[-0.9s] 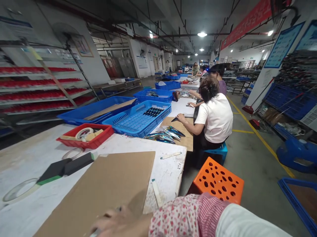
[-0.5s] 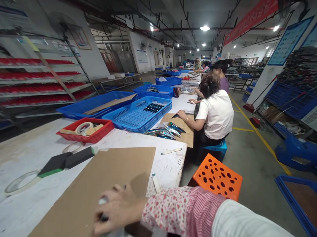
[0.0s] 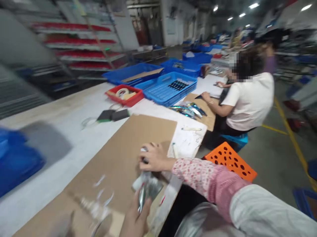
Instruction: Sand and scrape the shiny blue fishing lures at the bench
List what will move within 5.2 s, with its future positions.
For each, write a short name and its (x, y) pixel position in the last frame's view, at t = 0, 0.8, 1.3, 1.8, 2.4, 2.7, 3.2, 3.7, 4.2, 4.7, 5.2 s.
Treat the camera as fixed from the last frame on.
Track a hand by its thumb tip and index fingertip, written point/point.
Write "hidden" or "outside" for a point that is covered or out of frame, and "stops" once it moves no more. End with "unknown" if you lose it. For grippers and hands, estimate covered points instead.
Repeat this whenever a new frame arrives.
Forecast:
shiny blue fishing lure with clear lip: (142, 199) (143, 200) (146, 199) (146, 195) (144, 198) (145, 200) (145, 197) (145, 199) (126, 218) (128, 208) (136, 200)
worn grey sanding sponge: (146, 156) (145, 167) (150, 149) (147, 151) (148, 161) (140, 166) (136, 170) (129, 177) (139, 167) (147, 164) (154, 154)
white-handled scraping knife: (175, 151) (175, 151) (175, 151) (175, 151) (175, 151) (175, 151) (175, 151) (175, 151) (175, 151) (175, 151) (176, 158)
left hand: (150, 198)/(143, 188) (150, 197)/(144, 185) (151, 198)/(144, 186) (152, 200)/(143, 186) (143, 209)/(142, 189) (143, 209)/(138, 194) (142, 209)/(139, 194) (143, 207)/(139, 194) (141, 203)/(133, 206) (141, 194)/(137, 193) (140, 198)/(141, 193)
right hand: (137, 169)/(140, 164) (142, 175)/(143, 172) (145, 154)/(145, 153) (143, 159)/(145, 158) (145, 171)/(146, 168) (141, 177)/(141, 174) (138, 178)/(139, 176) (130, 184)/(130, 182) (137, 173)/(137, 170) (143, 172)/(144, 169) (175, 153)/(171, 153)

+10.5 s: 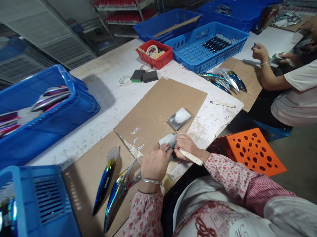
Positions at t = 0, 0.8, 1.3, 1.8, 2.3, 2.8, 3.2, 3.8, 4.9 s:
white-handled scraping knife: (189, 156) (190, 155) (190, 152) (190, 150) (190, 150) (190, 150) (190, 149) (189, 149) (188, 147)

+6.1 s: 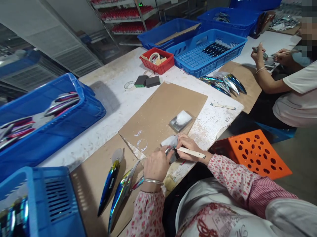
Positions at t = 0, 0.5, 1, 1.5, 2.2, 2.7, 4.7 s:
shiny blue fishing lure with clear lip: (160, 157) (162, 158) (163, 158) (163, 158) (162, 158) (162, 158) (168, 157)
worn grey sanding sponge: (180, 121) (180, 121) (180, 121) (180, 121) (180, 121) (180, 121) (173, 131)
right hand: (177, 150)/(179, 151) (177, 152)/(181, 152) (177, 151)/(180, 152) (176, 153)/(181, 154) (176, 151)/(179, 153) (176, 151)/(178, 153) (170, 137)/(170, 133)

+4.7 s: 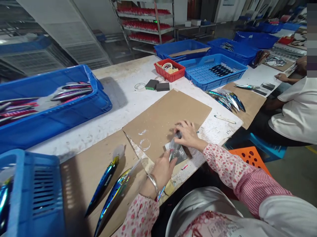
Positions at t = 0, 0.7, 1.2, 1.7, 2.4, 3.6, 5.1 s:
worn grey sanding sponge: (180, 134) (178, 146) (178, 139) (179, 134) (174, 131) (177, 131) (183, 130)
left hand: (174, 157)/(174, 151) (175, 158)/(174, 150) (175, 157)/(173, 151) (175, 158)/(172, 150) (175, 159)/(171, 151) (175, 158)/(172, 150) (170, 162)/(170, 148)
right hand: (174, 141)/(174, 136) (174, 146)/(175, 141) (174, 146)/(174, 142) (171, 136)/(172, 128) (168, 131)/(170, 127) (174, 132)/(175, 131) (176, 130)/(178, 121)

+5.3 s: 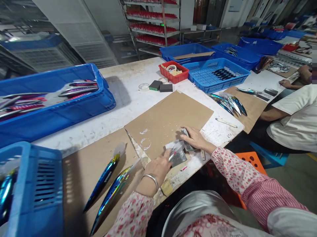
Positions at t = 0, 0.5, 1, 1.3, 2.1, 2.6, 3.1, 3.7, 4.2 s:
shiny blue fishing lure with clear lip: (169, 159) (169, 158) (170, 159) (170, 158) (167, 164) (172, 164) (173, 163) (164, 162) (163, 163)
worn grey sanding sponge: (186, 136) (168, 135) (176, 133) (172, 134) (181, 130) (182, 132) (181, 133) (175, 132) (163, 136)
left hand: (170, 163)/(169, 150) (170, 163)/(168, 152) (170, 162)/(166, 154) (170, 162)/(166, 156) (170, 166)/(166, 160) (173, 168)/(168, 160) (173, 169)/(169, 159) (159, 171)/(161, 161) (158, 171)/(160, 161)
right hand: (180, 135)/(180, 127) (166, 137)/(167, 131) (168, 137)/(169, 131) (168, 136)/(168, 129) (176, 129)/(178, 124) (177, 136)/(179, 131) (178, 134)/(181, 130) (167, 135)/(169, 130) (164, 138)/(165, 132)

